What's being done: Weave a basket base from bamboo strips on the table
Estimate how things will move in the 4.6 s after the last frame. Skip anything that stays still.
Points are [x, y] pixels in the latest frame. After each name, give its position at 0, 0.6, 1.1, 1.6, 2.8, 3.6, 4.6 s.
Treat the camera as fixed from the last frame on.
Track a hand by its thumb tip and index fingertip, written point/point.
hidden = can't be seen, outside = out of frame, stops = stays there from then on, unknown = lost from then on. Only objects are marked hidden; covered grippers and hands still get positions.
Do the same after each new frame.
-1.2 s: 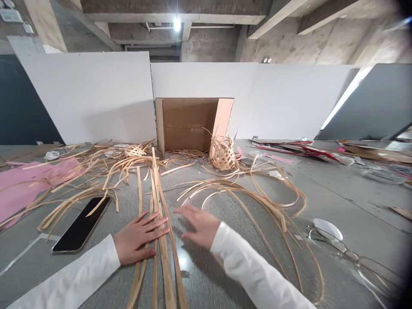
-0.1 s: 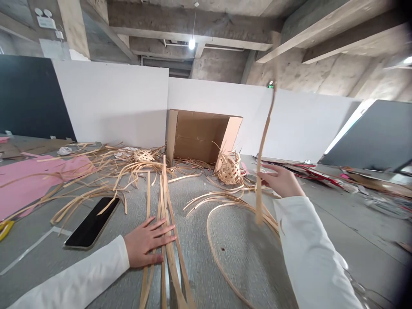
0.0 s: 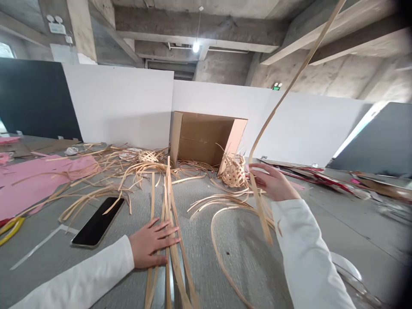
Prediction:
long flat bamboo strip: [256, 144] [231, 161] [227, 165] [225, 166] [226, 170] [225, 169] [188, 203]
right hand: [251, 171]/[250, 166] [239, 157]/[234, 159] [230, 162]/[224, 164] [225, 166]/[220, 168] [227, 169]/[221, 170] [223, 169]/[218, 171] [191, 206]/[190, 204]

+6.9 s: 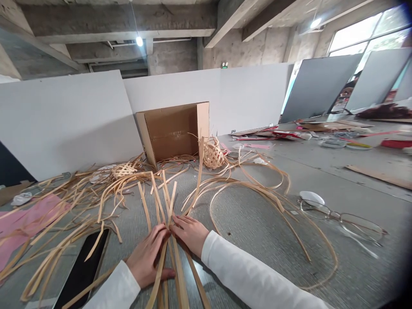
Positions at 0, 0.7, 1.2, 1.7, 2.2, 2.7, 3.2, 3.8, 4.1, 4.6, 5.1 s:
left hand: [174, 275]/[171, 234] [174, 274]/[169, 241] [167, 249]/[170, 237] [166, 244]/[169, 231] [169, 245]/[169, 236] [167, 245]/[170, 238] [167, 244]/[172, 234] [167, 244]/[174, 229] [168, 244]/[174, 229] [168, 246]/[175, 226] [169, 247]/[178, 228]
right hand: [175, 233]/[169, 226] [175, 234]/[169, 228] [176, 233]/[167, 227] [175, 237]/[168, 234] [176, 236]/[171, 232] [175, 235]/[170, 236] [174, 237]/[170, 238] [174, 235]/[172, 234] [177, 235]/[173, 236] [182, 233]/[173, 230] [178, 241]/[173, 223]

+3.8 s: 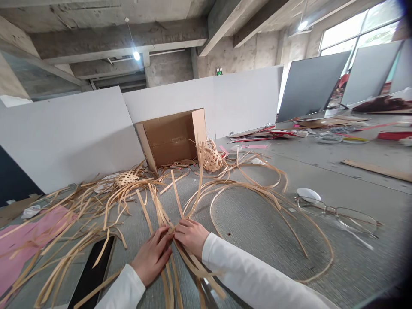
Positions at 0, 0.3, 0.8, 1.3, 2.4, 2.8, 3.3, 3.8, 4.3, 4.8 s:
long flat bamboo strip: hidden hidden hidden hidden hidden [237, 181] [264, 143] [186, 211] [183, 219] [181, 223]
left hand: [170, 248]/[176, 233] [171, 248]/[177, 233] [171, 249]/[177, 230] [173, 251]/[180, 231] [175, 251]/[184, 234] stops
right hand: [176, 238]/[175, 238] [180, 239]/[176, 239] [184, 236]/[176, 234] [181, 244]/[175, 227] [229, 183]/[224, 182] [237, 180]/[235, 183] [258, 146]/[252, 146] [183, 213]/[184, 209] [184, 217]/[180, 216] [181, 221]/[183, 223]

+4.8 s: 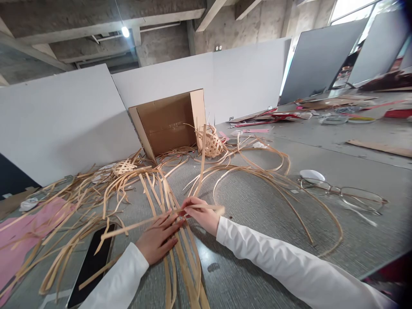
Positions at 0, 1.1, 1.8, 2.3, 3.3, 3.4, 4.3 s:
long flat bamboo strip: [182, 209] [180, 211] [186, 205] [191, 221] [203, 202] [204, 199] [192, 226]
left hand: [176, 237]/[184, 219] [177, 236]/[181, 225] [176, 240]/[184, 231] [177, 245]/[187, 225] [177, 245]/[182, 219] [176, 245]/[182, 219] [176, 253]/[180, 216]
right hand: [181, 208]/[184, 209] [188, 212]/[183, 214] [187, 202]/[188, 200] [190, 214]/[187, 211] [200, 194]/[202, 194] [203, 189]/[205, 190] [185, 224]/[183, 220]

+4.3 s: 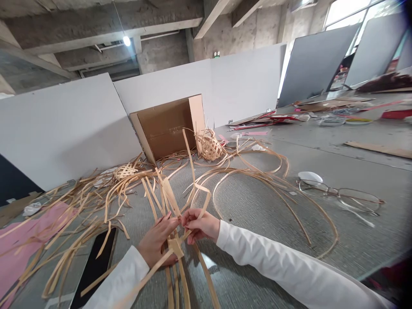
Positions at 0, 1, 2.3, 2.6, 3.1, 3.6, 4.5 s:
long flat bamboo strip: [192, 229] [199, 205] [259, 177] [248, 182] [199, 219] [198, 219] [218, 188]
left hand: [177, 256]/[180, 219] [175, 240]/[183, 222] unknown
right hand: [185, 227]/[183, 223] [201, 197]/[202, 198] [260, 161]/[265, 164] [246, 169]/[247, 172] [196, 207]/[196, 204] [194, 203]/[194, 202] [220, 175]/[213, 175]

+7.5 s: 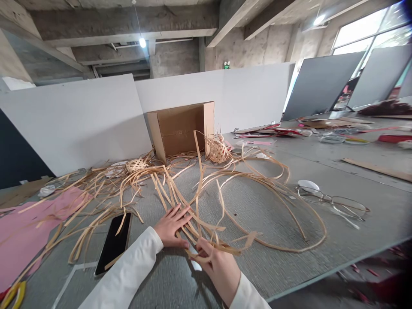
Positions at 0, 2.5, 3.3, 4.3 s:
long flat bamboo strip: hidden [184, 233] [185, 224] [182, 226]
left hand: [190, 249]/[194, 215] [190, 230]/[193, 212] [188, 231]/[182, 217] unknown

